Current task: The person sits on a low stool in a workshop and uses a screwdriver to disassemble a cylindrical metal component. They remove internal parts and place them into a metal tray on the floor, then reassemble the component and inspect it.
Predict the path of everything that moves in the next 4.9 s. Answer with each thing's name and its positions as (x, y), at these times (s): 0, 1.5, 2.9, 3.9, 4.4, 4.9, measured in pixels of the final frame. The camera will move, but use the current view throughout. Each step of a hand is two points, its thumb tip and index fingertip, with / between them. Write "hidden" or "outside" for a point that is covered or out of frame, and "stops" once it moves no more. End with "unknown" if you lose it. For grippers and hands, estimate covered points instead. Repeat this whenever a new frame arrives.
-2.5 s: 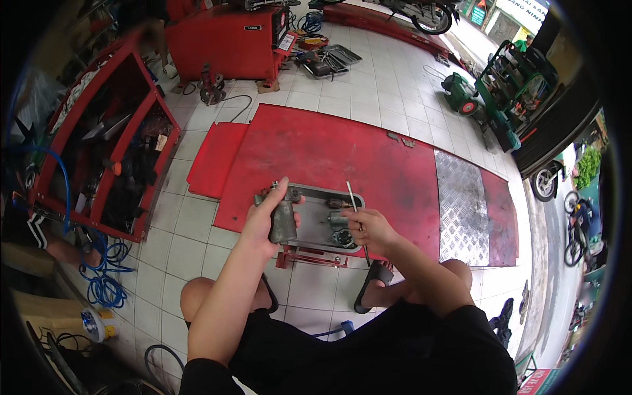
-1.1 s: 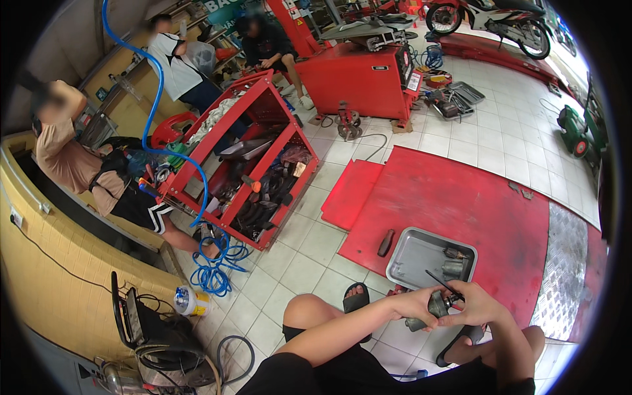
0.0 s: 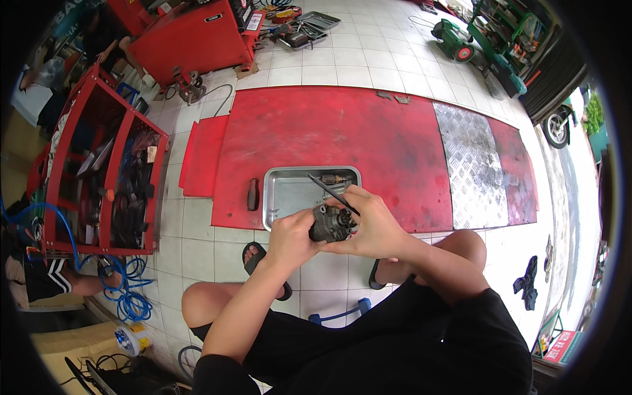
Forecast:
dark grey cylindrical motor housing: (322, 225) (222, 181) (314, 227) (314, 224) (312, 224) (320, 222)
metal motor end cap: (340, 223) (294, 190) (288, 189) stops
long screwdriver shaft: (334, 195) (292, 181) (329, 237) (347, 253) (344, 242) (344, 215)
motor armature with shaft: hidden (193, 160) (321, 228) (322, 226) (322, 226) (330, 220)
left hand: (326, 239)/(320, 214) (218, 158)/(221, 158) (317, 236)/(313, 211) (307, 222)/(309, 203) (307, 225)/(306, 207) (319, 233)/(309, 206)
right hand: (331, 247)/(333, 206) (293, 206)/(296, 177) (330, 233)/(348, 233) (331, 233)/(349, 238) (329, 230)/(343, 234) (329, 216)/(343, 225)

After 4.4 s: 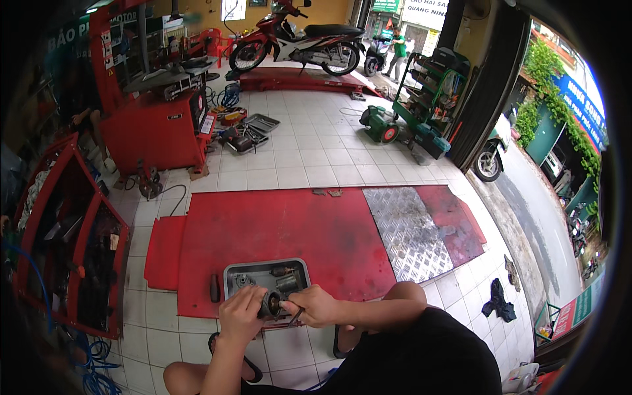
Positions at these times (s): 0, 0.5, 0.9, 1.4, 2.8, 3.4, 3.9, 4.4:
dark grey cylindrical motor housing: (269, 305) (274, 305) (282, 305) (293, 319) (226, 313) (246, 314) (267, 329) (269, 335)
long screwdriver shaft: (297, 315) (294, 296) (312, 300) (337, 306) (298, 295) (313, 279) (303, 323) (306, 341)
motor armature with shaft: (276, 305) (282, 302) (291, 303) (308, 314) (224, 309) (252, 310) (275, 326) (278, 333)
left hand: (264, 307)/(262, 291) (275, 314)/(263, 293) (283, 318)/(272, 295) (292, 334)/(283, 303) (245, 324)/(237, 309) (259, 321)/(245, 305) (273, 340)/(265, 312) (275, 348)/(264, 324)
right hand: (283, 307)/(295, 309) (282, 299)/(294, 305) (290, 299)/(304, 306) (317, 311)/(327, 317) (314, 263)/(275, 308) (287, 290)/(293, 297) (284, 330)/(295, 318) (287, 333)/(299, 332)

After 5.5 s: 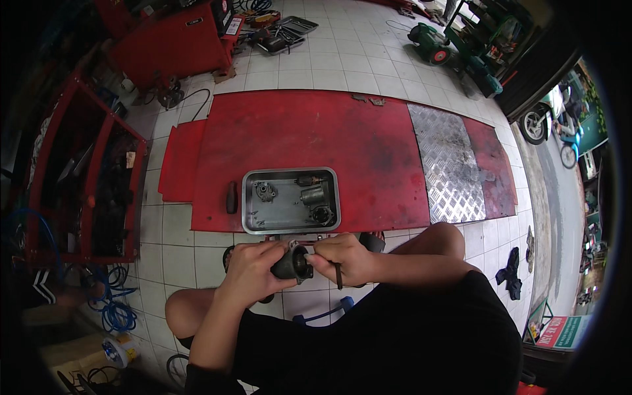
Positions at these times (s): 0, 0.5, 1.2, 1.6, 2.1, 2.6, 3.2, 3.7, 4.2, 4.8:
dark grey cylindrical motor housing: (291, 264) (291, 263) (248, 230) (247, 231) (268, 229) (297, 262) (298, 270) (310, 296) (234, 263) (226, 204)
long screwdriver shaft: (338, 274) (336, 266) (293, 213) stops
motor armature with shaft: (302, 262) (302, 260) (247, 223) (241, 234) (266, 226) (310, 253) (311, 264) (318, 292) (360, 176) (278, 211)
left hand: (292, 280)/(286, 250) (291, 281)/(287, 250) (270, 247)/(263, 225) (273, 248)/(257, 216) (285, 252)/(270, 208) (291, 263)/(307, 251) (299, 280)/(308, 265) (319, 318)/(312, 301) (257, 276)/(244, 262) (235, 214)/(221, 202)
right hand: (310, 260)/(329, 263) (309, 259)/(329, 263) (299, 223)/(297, 216) (291, 216)/(294, 207) (296, 192)/(299, 198) (312, 261)/(330, 250) (314, 269)/(328, 260) (324, 295)/(342, 288) (395, 162)/(399, 180) (281, 200)/(292, 208)

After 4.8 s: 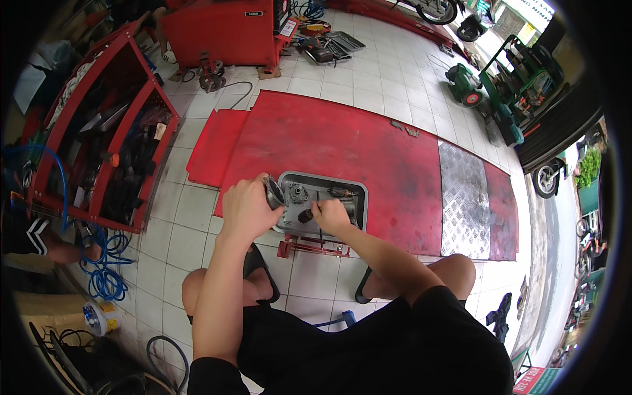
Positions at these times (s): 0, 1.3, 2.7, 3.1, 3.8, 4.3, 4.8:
dark grey cylindrical motor housing: (272, 195) (280, 203) (303, 215) stops
long screwdriver shaft: (320, 219) (329, 212) (419, 152) (359, 206) (382, 199) (342, 199) (354, 204)
motor armature with shaft: (308, 214) (289, 208) stops
left hand: (277, 206)/(266, 191) (292, 220)/(282, 207) (285, 225)/(273, 213) (290, 240)/(281, 225) (289, 245)/(281, 228) (295, 251)/(289, 237) (300, 252)/(295, 236)
right hand: (312, 205)/(319, 214) (327, 236)/(332, 237) (403, 177)/(390, 187) (354, 197)/(351, 211) (390, 203)/(394, 214) (361, 213)/(360, 226) (367, 217)/(363, 230)

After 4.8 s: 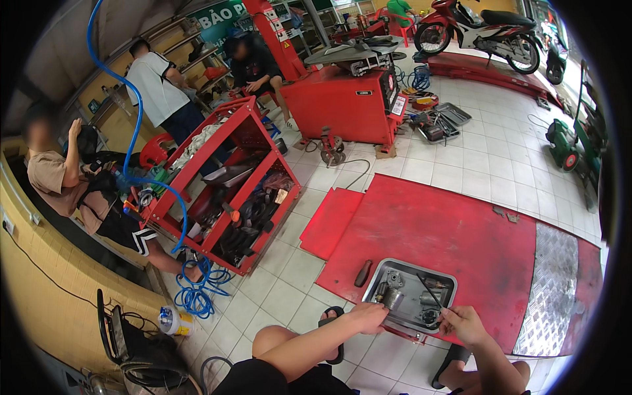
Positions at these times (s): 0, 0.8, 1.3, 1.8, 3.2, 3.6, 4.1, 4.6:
long screwdriver shaft: (434, 298) (448, 294) (445, 294) hidden (446, 298) (449, 303) (446, 308) (474, 277)
right hand: (445, 311)/(439, 322) (454, 299)/(442, 307) (449, 309)/(447, 299) (445, 310)/(449, 293) (450, 311)/(449, 301) (450, 308)/(444, 310) (446, 313)/(442, 312) (475, 276)/(467, 283)

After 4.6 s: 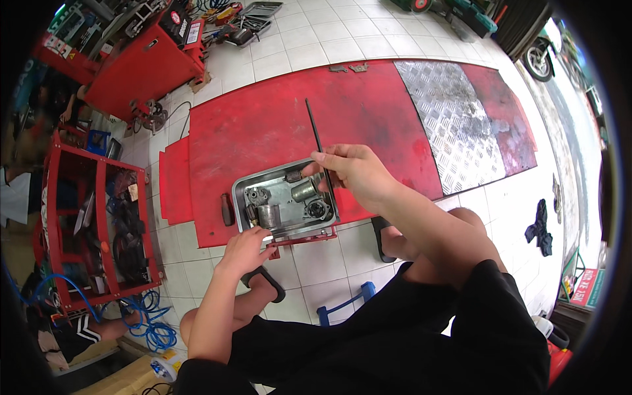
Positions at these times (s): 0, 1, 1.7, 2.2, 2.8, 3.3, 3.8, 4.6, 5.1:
long screwdriver shaft: (320, 153) (364, 134) (336, 141) (306, 162) (308, 172) (294, 151) (304, 202) (273, 274) (263, 283)
silver cylindrical motor housing: (303, 191) hidden (261, 229) (257, 250) (216, 244) (245, 238) (262, 246) (272, 251) (267, 259)
copper-wound motor armature: (295, 176) hidden hidden (298, 175) (307, 173) (306, 175) (290, 226) (285, 246) hidden
left hand: (273, 251)/(267, 235) (298, 197)/(296, 169) (251, 236)/(249, 216) (288, 255)/(272, 236) (256, 241)/(248, 219) (274, 237)/(262, 211) (290, 248)/(277, 228) (299, 254)/(288, 236) (300, 258)/(290, 238)
right hand: (319, 153)/(316, 164) (366, 132)/(350, 138) (336, 148)/(327, 155) (322, 174)/(323, 172) (323, 174)/(321, 167) (304, 156)/(319, 155) (295, 195)/(326, 200) (295, 246)/(301, 237) (274, 259)/(291, 250)

